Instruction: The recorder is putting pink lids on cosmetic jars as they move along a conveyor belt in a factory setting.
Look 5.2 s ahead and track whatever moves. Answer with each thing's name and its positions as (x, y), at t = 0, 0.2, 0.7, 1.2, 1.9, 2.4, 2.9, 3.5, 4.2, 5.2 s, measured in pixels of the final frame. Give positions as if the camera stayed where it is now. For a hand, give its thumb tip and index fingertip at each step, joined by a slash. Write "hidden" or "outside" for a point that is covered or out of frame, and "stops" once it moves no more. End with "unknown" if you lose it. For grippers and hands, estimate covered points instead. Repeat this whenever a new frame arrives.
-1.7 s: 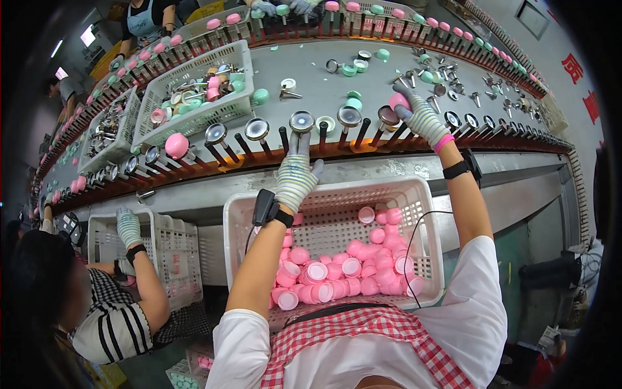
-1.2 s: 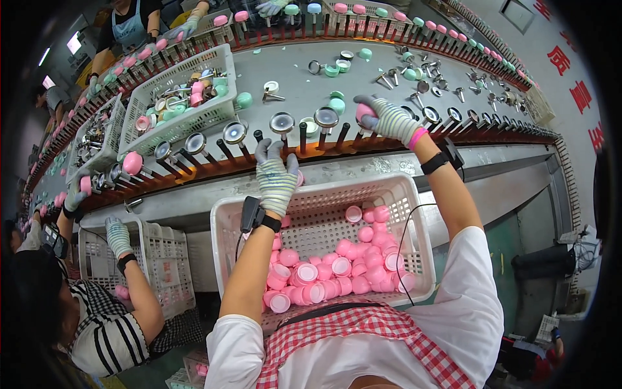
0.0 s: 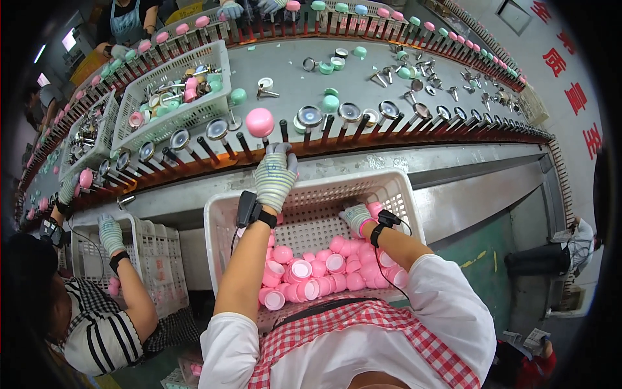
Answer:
pink lid: hidden (330, 221) (420, 107) (409, 103) (359, 111) (314, 107) stops
pink lid: hidden hidden hidden hidden hidden hidden hidden (427, 107) (407, 107) (126, 155)
right hand: (349, 227)/(344, 216) (332, 230)/(332, 214) (416, 102)/(423, 93) (403, 106)/(411, 91) (357, 121)/(355, 96) (327, 216)/(325, 212) (349, 222)/(346, 213) (412, 113)/(424, 98) (400, 121)/(403, 100) (334, 226)/(338, 214)

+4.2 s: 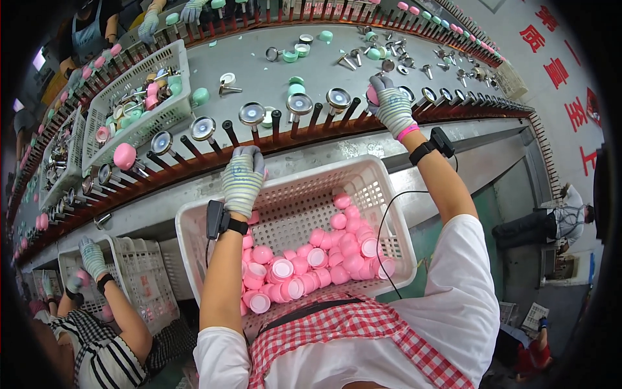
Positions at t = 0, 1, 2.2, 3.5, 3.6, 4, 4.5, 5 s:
pink lid: (374, 95) (79, 194) stops
pink lid: hidden hidden hidden (328, 98) (324, 99) (283, 103) (62, 207) (62, 207)
left hand: (258, 156)/(255, 151) (258, 154)/(255, 150) (258, 154)/(254, 149) (263, 154)/(253, 141) (262, 155)/(252, 141) (265, 155)/(254, 141) (255, 144)/(251, 139) (256, 152)/(251, 144)
right hand: (372, 106)/(374, 82) (313, 218)/(316, 206) (273, 232)/(267, 225) (334, 110)/(331, 84) (331, 111)/(326, 85) (301, 111)/(291, 89) (258, 237)/(255, 232) (269, 225)/(267, 222)

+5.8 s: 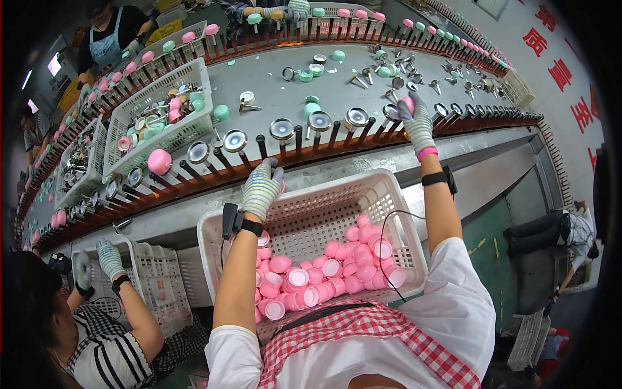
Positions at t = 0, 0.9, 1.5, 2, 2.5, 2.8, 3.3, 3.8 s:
pink lid: (406, 105) (314, 118) (268, 130) stops
pink lid: hidden hidden hidden (364, 216) (317, 226) (397, 112) (371, 111) (330, 116)
right hand: (396, 103)/(407, 91) (317, 146)/(313, 132) (350, 234)/(347, 224) (347, 230)/(345, 226) (322, 234)/(315, 216) (393, 121)/(397, 101) (370, 122)/(368, 97) (326, 128)/(331, 101)

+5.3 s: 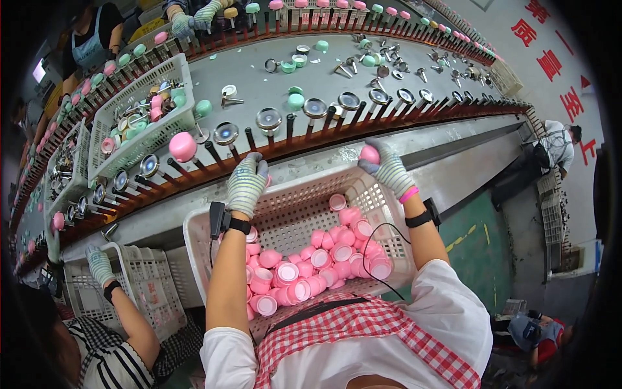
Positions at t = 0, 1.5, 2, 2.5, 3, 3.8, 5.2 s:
pink lid: (369, 156) (68, 213) stops
pink lid: hidden hidden (325, 211) (300, 233) (313, 207) (331, 215) (392, 92)
left hand: (263, 163)/(258, 157) (262, 163)/(257, 157) (262, 162)/(257, 156) (240, 117)/(225, 117) (184, 124)/(173, 126) (324, 225)/(323, 205) (254, 173)/(247, 179)
right hand: (364, 158)/(373, 135) (308, 166)/(312, 145) (327, 216)/(330, 211) (305, 248)/(308, 230) (309, 224)/(313, 204) (335, 200)/(315, 192) (386, 95)/(396, 82)

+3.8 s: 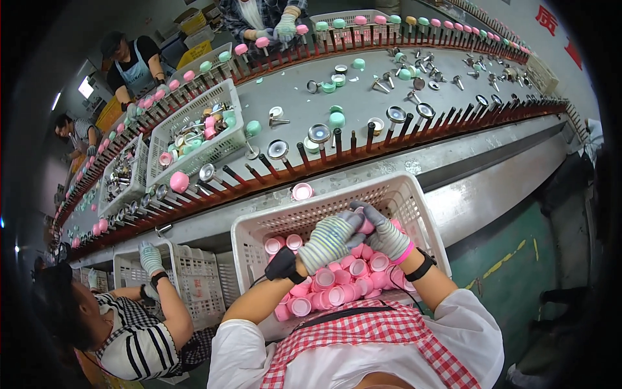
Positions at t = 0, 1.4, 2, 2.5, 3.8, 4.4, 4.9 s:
pink lid: (365, 224) (361, 107) (295, 125) (142, 206) stops
pink lid: hidden hidden hidden hidden (340, 223) (420, 104) (367, 113)
left hand: (358, 233)/(358, 214) (299, 186)/(294, 191) (299, 184)/(294, 189) (296, 183)/(292, 190) stops
right hand: (367, 209)/(352, 203) (419, 107)/(428, 93) (378, 117)/(385, 105) (327, 111)/(345, 114) (349, 233)/(343, 216) (427, 103)/(434, 91) (394, 125)/(387, 100)

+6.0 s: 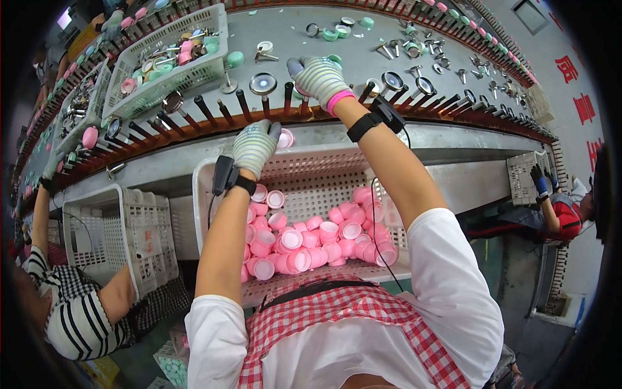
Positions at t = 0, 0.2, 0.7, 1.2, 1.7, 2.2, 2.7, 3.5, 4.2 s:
pink lid: (158, 85) (114, 105) (114, 105) (114, 105) (114, 105) (114, 105) (114, 105) (114, 105) hidden
pink lid: hidden hidden hidden (318, 196) (388, 139) (452, 85) (413, 83) (360, 74) (360, 74)
left hand: (278, 124)/(269, 130) (272, 125)/(264, 129) (267, 124)/(259, 128) (264, 122)/(257, 128) (265, 123)/(258, 127) (267, 122)/(259, 127) (265, 122)/(257, 127) (264, 121)/(256, 126) (268, 198)/(258, 189)
right hand: (291, 63)/(301, 70) (283, 93)/(291, 79) (278, 207)/(273, 197) (319, 207)/(314, 185) (380, 140)/(394, 123) (443, 79)/(454, 75) (407, 93)/(415, 69) (284, 193)/(278, 188) (301, 199)/(297, 193)

